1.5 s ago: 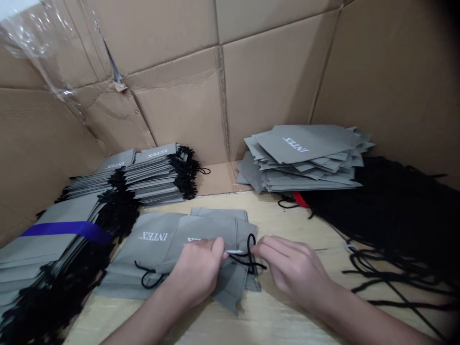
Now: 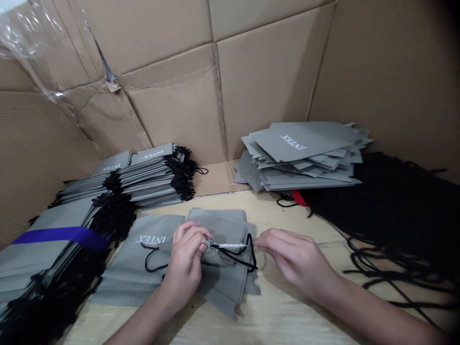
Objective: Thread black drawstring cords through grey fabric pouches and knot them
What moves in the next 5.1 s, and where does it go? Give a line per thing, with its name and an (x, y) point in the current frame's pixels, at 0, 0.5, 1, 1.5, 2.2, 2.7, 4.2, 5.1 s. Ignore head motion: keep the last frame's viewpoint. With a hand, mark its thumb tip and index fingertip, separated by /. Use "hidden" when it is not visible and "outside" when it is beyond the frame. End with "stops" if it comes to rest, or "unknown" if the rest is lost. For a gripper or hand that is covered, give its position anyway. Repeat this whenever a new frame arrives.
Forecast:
grey fabric pouch: (204, 243) (204, 244) (205, 243) (205, 243) (207, 237) (206, 240) (186, 247) (201, 236)
long white-tipped threading needle: (277, 244) (276, 245) (277, 245) (279, 245) (281, 252) (283, 264) (266, 244) (264, 226)
black drawstring cord: (241, 262) (241, 266) (241, 265) (241, 265) (244, 267) (243, 269) (243, 256) (246, 235)
left hand: (201, 240)/(212, 245) (202, 241)/(211, 248) (203, 242)/(210, 252) (206, 243)/(211, 252) (211, 243)/(212, 245) (214, 247)/(217, 246) (220, 242)/(215, 251) (171, 224)/(169, 226)
right hand: (271, 245)/(255, 250) (269, 244)/(254, 252) (273, 245)/(253, 250) (277, 245)/(256, 249) (270, 250)/(252, 251) (263, 254)/(259, 266) (276, 238)/(266, 247) (270, 228)/(258, 225)

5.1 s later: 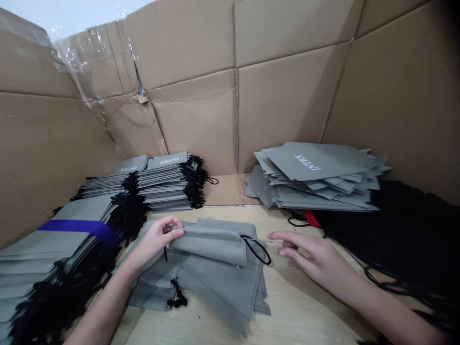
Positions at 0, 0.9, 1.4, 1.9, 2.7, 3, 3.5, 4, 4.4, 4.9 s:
grey fabric pouch: (211, 245) (221, 256) (223, 264) (228, 261) (229, 255) (230, 253) (229, 253) (228, 254) (232, 253) (237, 257)
long white-tipped threading needle: (277, 242) (271, 255) (262, 262) (265, 260) (265, 258) (264, 256) (259, 254) (256, 254) (258, 252) (262, 250)
black drawstring cord: (257, 249) (267, 256) (253, 239) (256, 235) (257, 230) (257, 229) (256, 235) (255, 237) (258, 231) (258, 230)
left hand: (184, 229)/(181, 231) (198, 238)/(190, 242) (197, 247)/(193, 247) (198, 247)/(196, 248) (199, 246)/(201, 244) (197, 242)/(197, 236) (192, 240)/(189, 234) (185, 240)/(187, 245) (184, 243)/(188, 249) (196, 243)/(191, 252)
right hand: (283, 245)/(270, 240) (280, 252)/(266, 257) (258, 260)/(254, 265) (262, 262)/(265, 269) (272, 268)/(272, 267) (275, 265)/(275, 263) (273, 269)/(275, 271) (267, 267)/(270, 272) (277, 262)/(284, 265) (277, 258)/(285, 256)

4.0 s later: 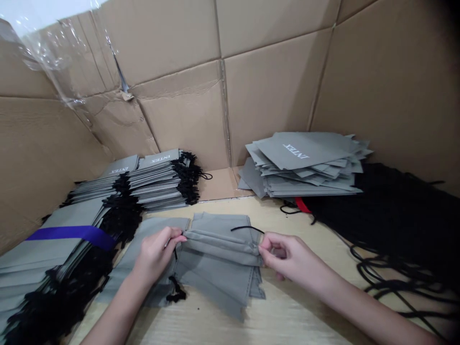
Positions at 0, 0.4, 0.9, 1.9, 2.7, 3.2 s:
grey fabric pouch: (223, 246) (226, 245) (231, 248) (232, 254) (233, 250) (233, 259)
long white-tipped threading needle: (250, 243) (251, 241) (255, 239) (242, 245) (241, 240) (237, 248)
black drawstring cord: (248, 227) (251, 221) (250, 220) (182, 244) (174, 232) (177, 258)
left hand: (179, 236)/(183, 241) (179, 239)/(183, 245) (190, 238)/(186, 247) (164, 219)/(152, 252) (182, 228)/(182, 228) (173, 217)/(165, 248)
right hand: (260, 254)/(264, 259) (270, 249)/(276, 251) (269, 245)/(277, 242) (267, 249)/(276, 246) (262, 235)/(279, 246) (260, 241)/(273, 249)

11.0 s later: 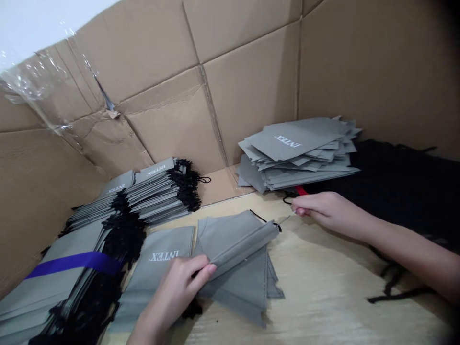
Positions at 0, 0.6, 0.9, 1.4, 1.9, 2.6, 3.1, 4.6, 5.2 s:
grey fabric pouch: (241, 250) (242, 263) (243, 268) (253, 260) (249, 259) (230, 256) (240, 259) (231, 268) (231, 267)
long white-tipped threading needle: (285, 220) (286, 226) (288, 230) (297, 222) (290, 223) (283, 226) (280, 222) (284, 217) (298, 209)
black drawstring cord: (262, 218) (199, 288) (195, 298) (206, 293) (208, 290) (186, 298) (191, 298) (186, 299) (187, 299)
left hand: (212, 265)/(196, 281) (205, 269)/(195, 301) (202, 274)/(192, 311) (192, 276)/(181, 315) (198, 251)/(208, 275) (203, 252)/(197, 268) (206, 263)/(196, 278) (199, 267)/(193, 284) (198, 271)/(186, 285)
right hand: (303, 210)/(303, 218) (293, 220)/(309, 230) (288, 223)/(308, 236) (294, 218)/(313, 230) (291, 215)/(311, 228) (295, 202)/(276, 223) (285, 212)/(277, 215) (294, 209)/(294, 217) (308, 204)/(312, 213)

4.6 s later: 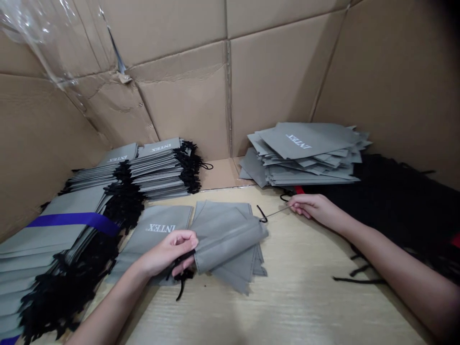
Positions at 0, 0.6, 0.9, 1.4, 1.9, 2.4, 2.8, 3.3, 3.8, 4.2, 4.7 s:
grey fabric pouch: (227, 243) (226, 243) (220, 241) (223, 236) (223, 246) (221, 245) (221, 245) (194, 233) (214, 231) (219, 228) (229, 222)
long white-tipped threading needle: (280, 210) (297, 204) (315, 198) (324, 197) (327, 198) (339, 195) (361, 187) (349, 185) (299, 211) (281, 205) (281, 205)
black drawstring cord: (184, 263) (184, 262) (180, 252) (262, 219) (266, 228) (263, 226) (260, 222) (238, 215) (253, 220) (253, 220) (265, 217)
left hand: (199, 239)/(190, 252) (197, 242)/(183, 252) (189, 237)/(176, 246) (197, 237)/(185, 246) (195, 243)/(179, 251) (197, 254)/(180, 256) (196, 251)/(179, 254) (172, 237)/(157, 246) (185, 232)/(180, 237) (181, 227)/(179, 228) (178, 217)/(169, 224)
right hand: (292, 204)/(290, 211) (307, 201)/(308, 210) (324, 197)/(319, 203) (330, 195)/(326, 201) (336, 194)/(328, 202) (355, 192)/(346, 199) (383, 188)/(366, 190) (367, 187)/(355, 192) (273, 211)/(279, 209) (261, 222)/(267, 229) (273, 217)/(273, 224)

